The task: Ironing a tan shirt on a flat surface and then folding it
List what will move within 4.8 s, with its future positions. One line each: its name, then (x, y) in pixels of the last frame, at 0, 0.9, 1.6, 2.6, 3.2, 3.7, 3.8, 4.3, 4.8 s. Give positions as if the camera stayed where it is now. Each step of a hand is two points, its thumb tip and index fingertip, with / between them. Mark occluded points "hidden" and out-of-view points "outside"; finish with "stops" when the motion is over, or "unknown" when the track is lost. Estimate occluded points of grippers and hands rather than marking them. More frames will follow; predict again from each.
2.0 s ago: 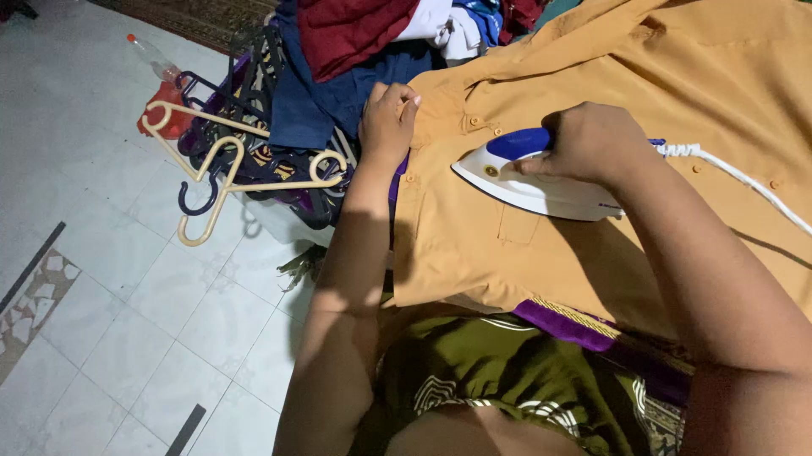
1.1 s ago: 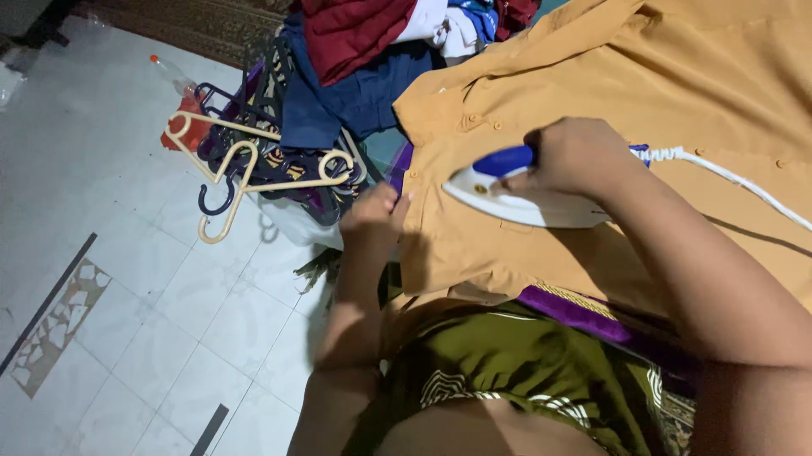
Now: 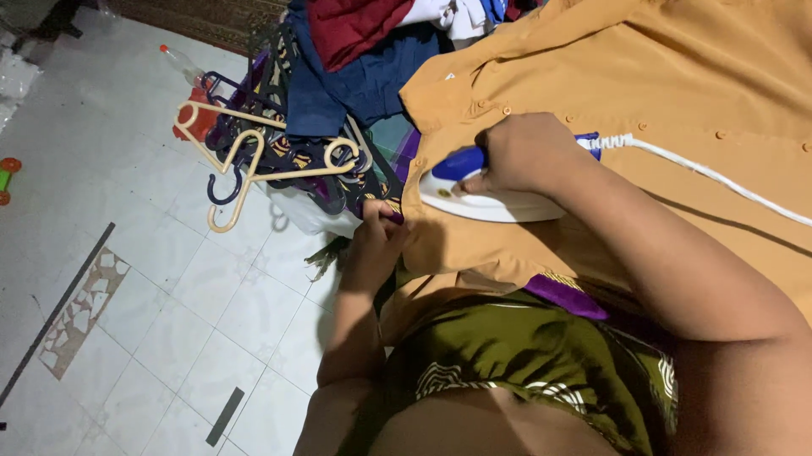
white and blue iron: (501, 185) (567, 226) (553, 179) (526, 151) (506, 138) (556, 148) (556, 158) (526, 192) (500, 196)
left hand: (410, 224)/(385, 212) (413, 239)/(393, 226) (412, 238)/(394, 231) (395, 151)/(378, 140) (397, 169)/(377, 155) (404, 162)/(384, 154) (405, 160)/(384, 154) (383, 156)/(368, 153) (345, 145)/(334, 144)
right hand: (464, 197)/(498, 161) (534, 229)/(567, 195) (515, 173)/(561, 147) (493, 155)/(533, 128) (468, 140)/(513, 110) (520, 138)/(567, 115) (522, 158)/(566, 130) (491, 203)/(527, 172) (457, 207)/(499, 177)

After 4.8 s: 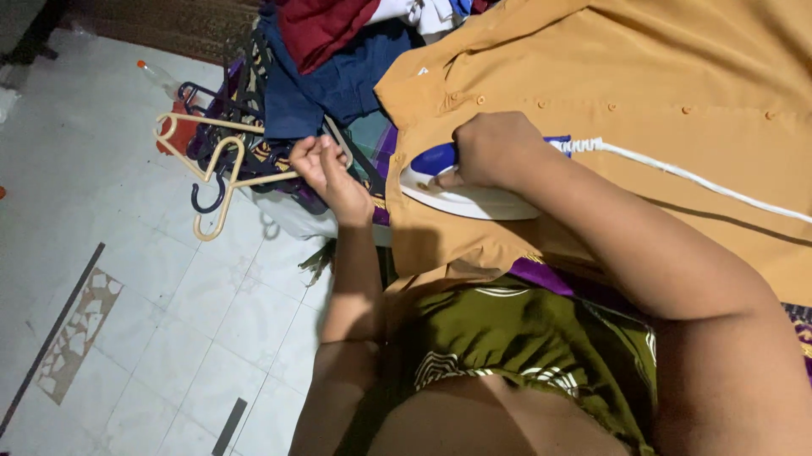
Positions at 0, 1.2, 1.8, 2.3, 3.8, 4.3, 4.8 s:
white and blue iron: (480, 181) (504, 204) (480, 182) (488, 192) (782, 235) (714, 173) (708, 171)
left hand: (324, 141)/(313, 141) (395, 235)/(384, 237) (381, 207)/(386, 224) (363, 215)/(369, 230) (414, 230)/(400, 243) (417, 149)/(408, 147) (424, 147)/(417, 149)
right hand: (438, 194)/(478, 162) (471, 213)/(502, 180) (440, 187)/(480, 159) (448, 200)/(481, 169) (776, 234)/outside (686, 157)/(752, 149) (685, 159)/(747, 144)

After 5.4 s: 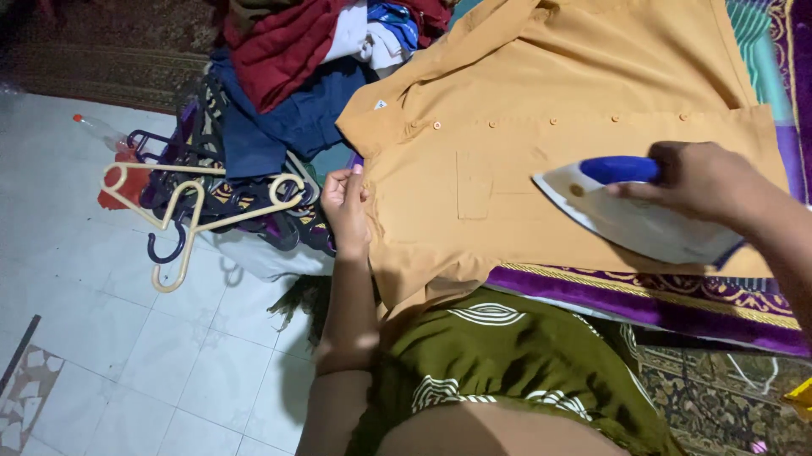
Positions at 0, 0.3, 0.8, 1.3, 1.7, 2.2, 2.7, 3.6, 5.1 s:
white and blue iron: (641, 208) (543, 206) (482, 198) (476, 181) (475, 174) (449, 190) (433, 185) (484, 170) (745, 206)
left hand: (361, 170)/(358, 177) (351, 170)/(349, 179) (347, 172)/(347, 180) (352, 172)/(350, 181) (355, 173)/(350, 181) (326, 186)/(325, 190) (323, 186)/(315, 182) (336, 187)/(319, 183) (344, 193)/(324, 187)
right hand: (617, 192)/(660, 181) (519, 182)/(535, 154) (445, 165)/(455, 148) (440, 146)/(456, 132) (438, 147)/(452, 129) (413, 168)/(419, 144) (397, 165)/(402, 139) (455, 162)/(452, 139) (730, 178)/(753, 154)

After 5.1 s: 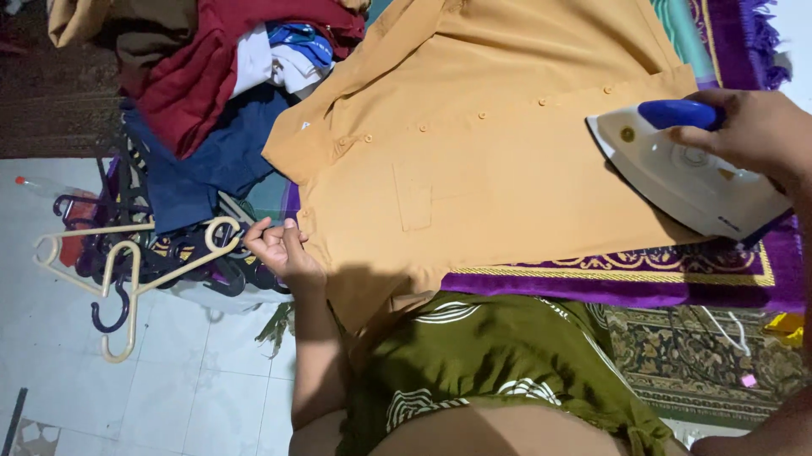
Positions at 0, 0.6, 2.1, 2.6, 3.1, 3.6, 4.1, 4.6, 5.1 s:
white and blue iron: (688, 165) (708, 139) (625, 136) (610, 171) (552, 139) (582, 195) (504, 203) (411, 185) (396, 174)
left hand: (291, 222)/(269, 220) (295, 221)/(274, 219) (299, 223)/(285, 222) (299, 221)/(287, 219) (299, 222)/(292, 221) (303, 221)/(299, 221) (284, 236)/(280, 233) (295, 264)/(294, 264) (307, 254)/(307, 252)
right hand: (668, 140)/(689, 111) (697, 100)/(737, 78) (604, 103)/(627, 80) (583, 147)/(596, 126) (523, 106)/(550, 99) (565, 186)/(572, 154) (478, 191)/(472, 142) (365, 156)/(373, 131) (353, 159)/(349, 137)

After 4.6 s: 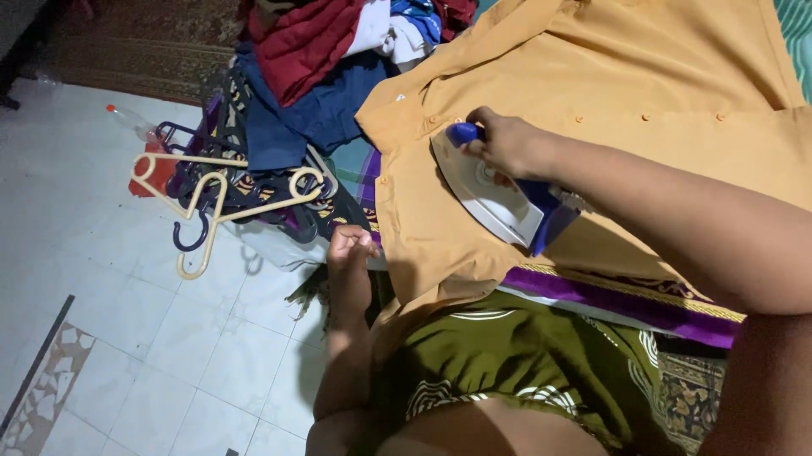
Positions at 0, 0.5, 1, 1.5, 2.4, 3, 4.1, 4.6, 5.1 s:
white and blue iron: (497, 185) (486, 171) (486, 165) (494, 166) (483, 155) (479, 151) (477, 166) (480, 161) (489, 160)
left hand: (366, 238)/(364, 238) (378, 231)/(378, 229) (423, 202)/(422, 180) (490, 200)/(427, 86) (579, 209)/(519, 160) (579, 188)/(514, 91) (529, 192)/(457, 83) (414, 186)/(348, 134) (410, 263)/(386, 267)
right hand: (462, 148)/(471, 127) (451, 148)/(447, 127) (449, 171)/(466, 130) (466, 160)/(460, 138) (438, 163)/(462, 125) (443, 168)/(462, 128) (454, 166)/(467, 142) (435, 154)/(453, 123) (446, 161)/(463, 125)

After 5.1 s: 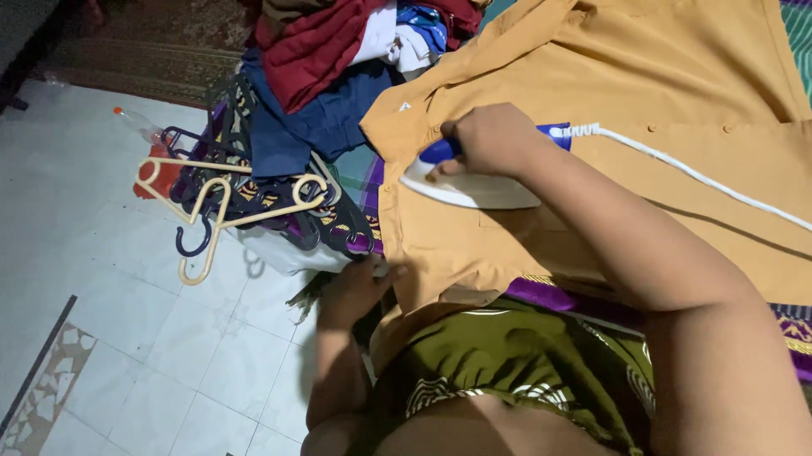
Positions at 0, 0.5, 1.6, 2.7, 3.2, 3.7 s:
white and blue iron: (480, 171) (467, 186) (462, 189) (559, 233) hidden hidden
left hand: (404, 271)/(380, 274) (399, 267)/(386, 282) (391, 279)/(379, 287) (390, 286)/(373, 307) (387, 287)/(373, 306) (388, 294)/(387, 306)
right hand: (438, 172)/(455, 137) (423, 198)/(445, 161) (420, 186)/(441, 158) (518, 236)/(533, 203) unknown

